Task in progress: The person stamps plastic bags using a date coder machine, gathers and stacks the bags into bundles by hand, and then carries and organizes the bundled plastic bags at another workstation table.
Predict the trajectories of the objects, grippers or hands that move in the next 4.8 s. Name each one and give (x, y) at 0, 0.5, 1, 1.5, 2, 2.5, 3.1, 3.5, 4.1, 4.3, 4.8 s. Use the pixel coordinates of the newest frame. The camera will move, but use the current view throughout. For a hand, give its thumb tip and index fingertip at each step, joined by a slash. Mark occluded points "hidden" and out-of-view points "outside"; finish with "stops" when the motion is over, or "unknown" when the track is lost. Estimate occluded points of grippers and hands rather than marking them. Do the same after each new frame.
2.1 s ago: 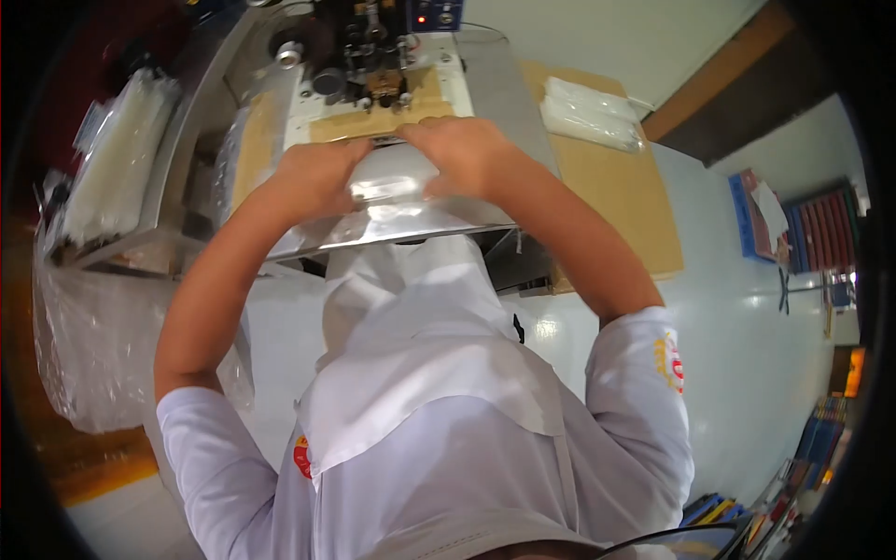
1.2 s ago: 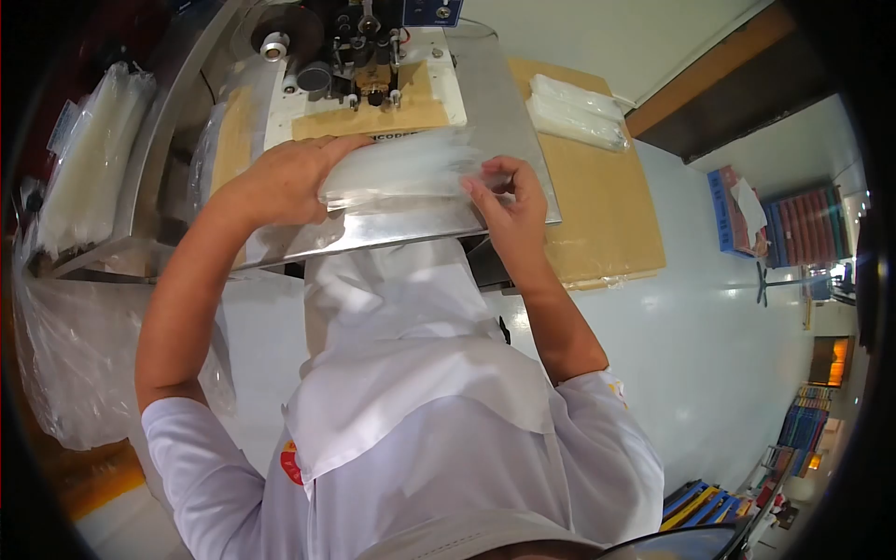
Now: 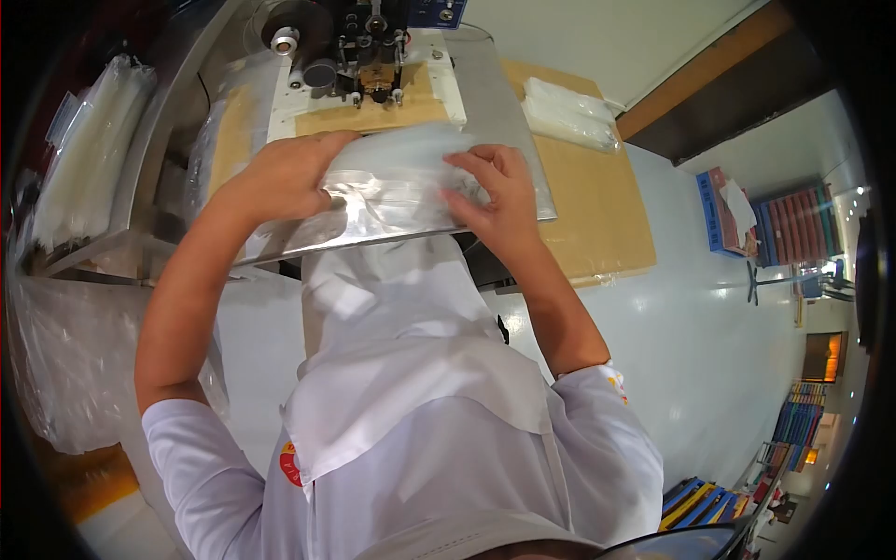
stack of translucent plastic bags: (371, 171) (373, 169) (369, 167) (364, 166) (378, 180) (387, 178) (356, 177) (358, 176) (383, 180) (402, 189) (394, 170)
left hand: (323, 197)/(353, 134) (331, 193)/(351, 136) (328, 195)/(347, 143) (318, 201)/(351, 147) (348, 204)/(396, 151) (345, 192)/(400, 151) (294, 221)/(300, 146) (279, 170)/(250, 141) (402, 219)/(374, 104) (381, 212)/(391, 155) (366, 190)/(390, 148)
right hand: (451, 193)/(457, 164) (539, 208)/(543, 175) (483, 207)/(535, 142) (421, 188)/(477, 119) (457, 198)/(455, 134) (448, 195)/(491, 123) (458, 185)/(467, 145) (443, 187)/(451, 140) (445, 192)/(462, 152) (452, 204)/(466, 165) (451, 195)/(480, 121)

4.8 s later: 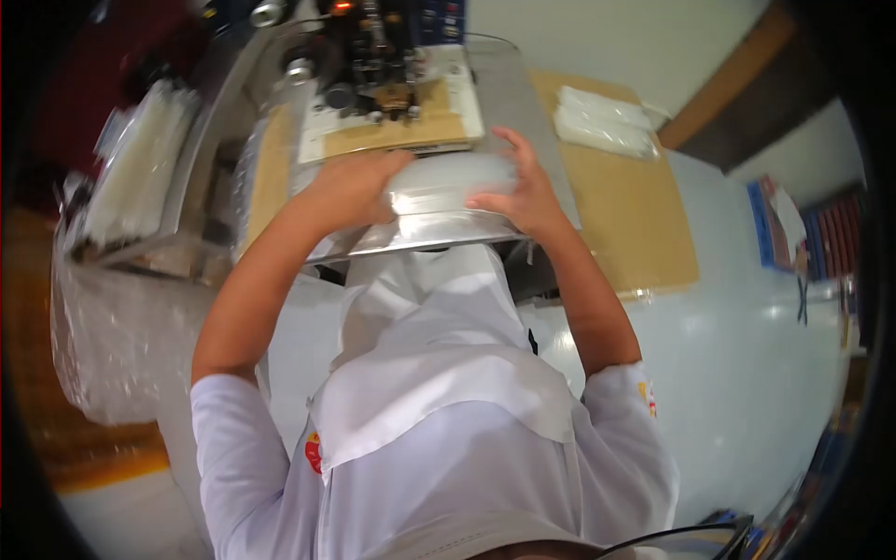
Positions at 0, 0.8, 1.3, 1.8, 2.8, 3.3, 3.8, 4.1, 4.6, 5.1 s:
stack of translucent plastic bags: (413, 183) (423, 189) (413, 198) (422, 185) (424, 185) (437, 182) (435, 179) (433, 185) (405, 185) (406, 189)
clear plastic bag with white label: hidden hidden hidden hidden hidden (637, 296) (637, 296) (633, 294) (667, 295) (590, 188)
left hand: (387, 203)/(408, 162) (384, 218)/(417, 150) (382, 220)/(410, 163) (374, 203)/(403, 150) (389, 213)/(407, 159) (417, 205)/(425, 146) (421, 198)/(418, 154) (421, 201)/(421, 159) (390, 203)/(392, 157) (394, 202)/(394, 162)
right hand: (468, 206)/(496, 133) (463, 217)/(498, 134) (470, 229)/(485, 132) (495, 195)/(532, 123) (462, 216)/(537, 128) (461, 204)/(477, 161) (669, 295)/(669, 304) (655, 289)/(656, 292) (742, 261)/(738, 264) (616, 226)/(615, 222)

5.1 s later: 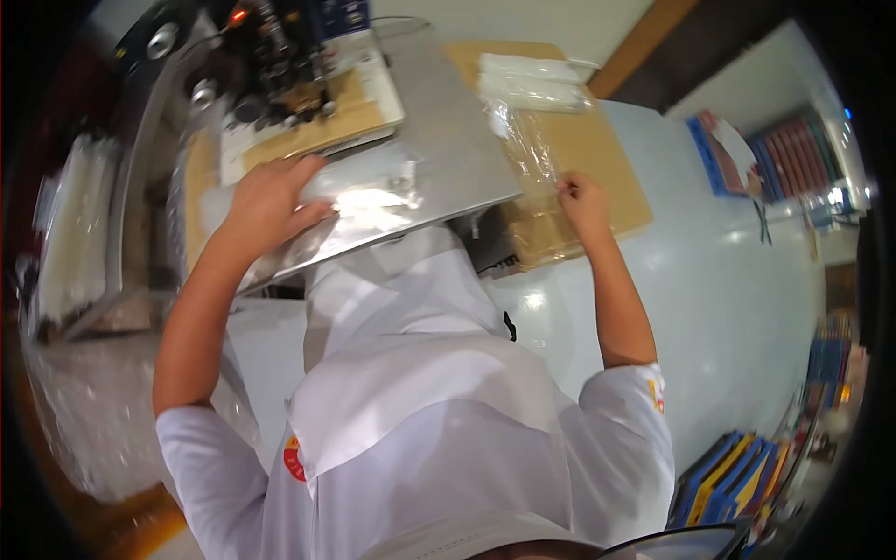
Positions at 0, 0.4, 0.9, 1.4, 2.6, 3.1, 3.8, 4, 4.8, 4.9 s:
stack of translucent plastic bags: (333, 192) (326, 186) (321, 191) (339, 182) (368, 186) (368, 175) (361, 189) (363, 186) (366, 196) (356, 202)
clear plastic bag with white label: (526, 151) (535, 139) (436, 105) (443, 112) (480, 116) (440, 102) (368, 90) (419, 103) (387, 103) (386, 112)
left hand: (323, 208)/(316, 167) (328, 207)/(339, 147) (320, 213)/(330, 144) (345, 203)/(344, 150) (364, 204)/(370, 156) (371, 207)/(375, 147) (358, 207)/(370, 157) (356, 216)/(369, 153) (362, 224)/(386, 162) (344, 234)/(370, 165)
right hand: (561, 184)/(559, 181) (578, 143)/(572, 141) (428, 168)/(426, 162) (447, 161)/(443, 148) (422, 209)/(448, 117) (421, 193)/(437, 132) (434, 216)/(459, 115) (393, 236)/(449, 111) (402, 203)/(411, 149) (402, 198)/(413, 159)

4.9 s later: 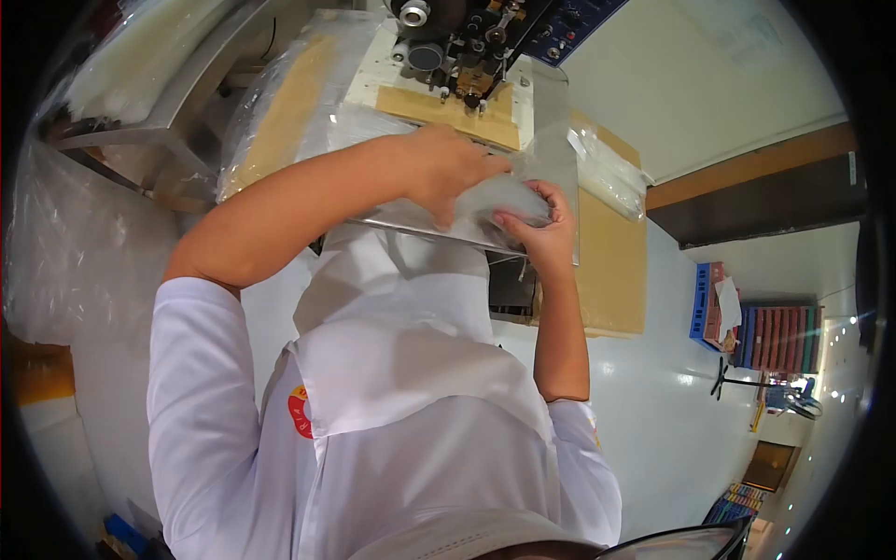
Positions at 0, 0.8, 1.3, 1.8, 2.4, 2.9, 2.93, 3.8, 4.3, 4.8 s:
stack of translucent plastic bags: (459, 196) (424, 173) (433, 175) (477, 182) (458, 139) (444, 153) (443, 155) (462, 174) (442, 190) (461, 207)
clear plastic bag with white label: (553, 151) (555, 155) (565, 163) (581, 178) (605, 190) (593, 170) (596, 171) (648, 182) (630, 191) (558, 152)
left hand: (440, 218)/(493, 175) (361, 158)/(353, 90) (418, 205)/(442, 99) (466, 211)/(486, 166) (446, 171)/(459, 123) (440, 178)/(468, 132) (443, 180)/(472, 136) (449, 198)/(469, 157) (435, 211)/(459, 178) (453, 223)/(488, 198)
right hand: (496, 217)/(520, 191) (489, 218)/(517, 184) (494, 219)/(517, 190) (512, 217)/(537, 183) (613, 210)/(604, 188) (584, 198)/(592, 174) (586, 201)/(594, 176) (681, 206)/(712, 184) (619, 213)/(627, 189) (539, 216)/(546, 215)

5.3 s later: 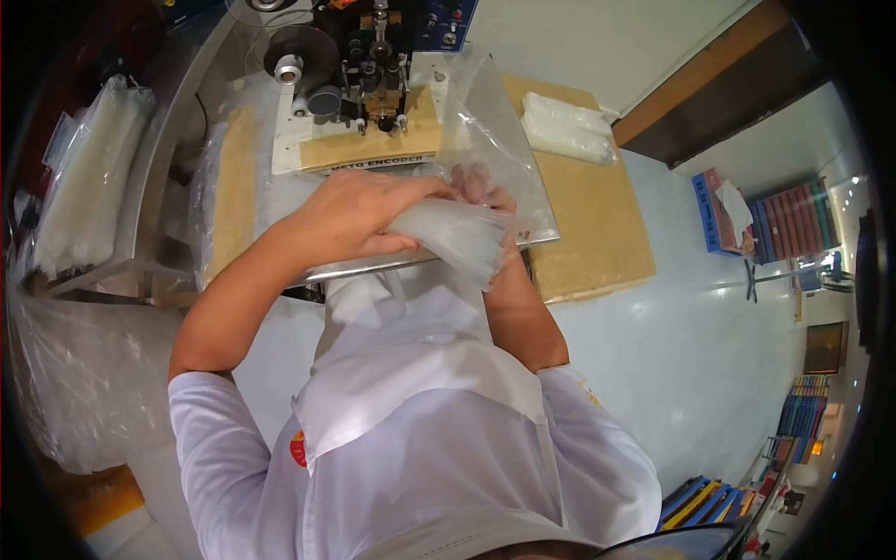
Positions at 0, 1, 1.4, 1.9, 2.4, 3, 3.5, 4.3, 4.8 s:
stack of translucent plastic bags: (413, 224) (351, 233) (423, 218) (396, 214) (407, 231) (366, 209) (355, 212) (388, 205) (385, 204)
clear plastic bag with white label: (483, 129) (503, 110) (550, 116) (486, 112) (481, 114) (460, 102) (461, 100) (514, 115) (504, 99)
left hand: (414, 249)/(439, 193) (331, 263)/(357, 201) (451, 223)/(464, 177) (452, 245)/(452, 193) (384, 252)/(405, 201) (331, 243)/(360, 179) (305, 234)/(262, 167) (303, 246)/(284, 201) (306, 254)/(271, 182)
right hand: (482, 184)/(480, 195) (402, 304)/(496, 165) (505, 233)/(577, 140) (485, 231)/(483, 140) (466, 232)/(456, 145) (438, 221)/(425, 137) (433, 218)/(422, 132) (530, 201)/(547, 145) (473, 210)/(503, 134)

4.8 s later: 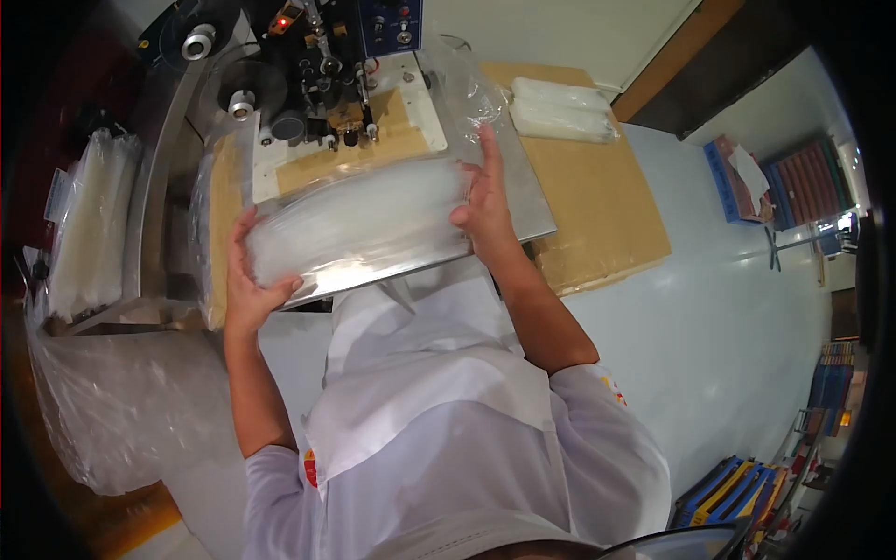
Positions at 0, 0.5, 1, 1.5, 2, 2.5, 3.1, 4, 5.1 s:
stack of translucent plastic bags: (361, 220) (351, 220) (348, 230) (351, 228) (340, 225) (347, 222) (355, 224) (339, 191) (361, 255)
clear plastic bag with white label: (469, 91) (434, 103) (443, 92) (447, 106) (426, 100) (434, 105) (437, 108) (500, 150) (469, 172)
left hand: (296, 276)/(252, 211) (283, 261)/(251, 213) (285, 287)/(264, 224) (276, 273)/(265, 226) (273, 272)/(255, 215) (388, 239)/(386, 175) (384, 250)/(381, 198) (347, 217)/(345, 158) (355, 262)/(387, 226)
right hand: (445, 217)/(479, 128) (416, 255)/(454, 129) (407, 257)/(451, 134) (412, 248)/(457, 128) (420, 221)/(434, 132) (421, 223)/(433, 136) (423, 230)/(436, 144) (505, 170)/(491, 133) (481, 196)/(453, 141)

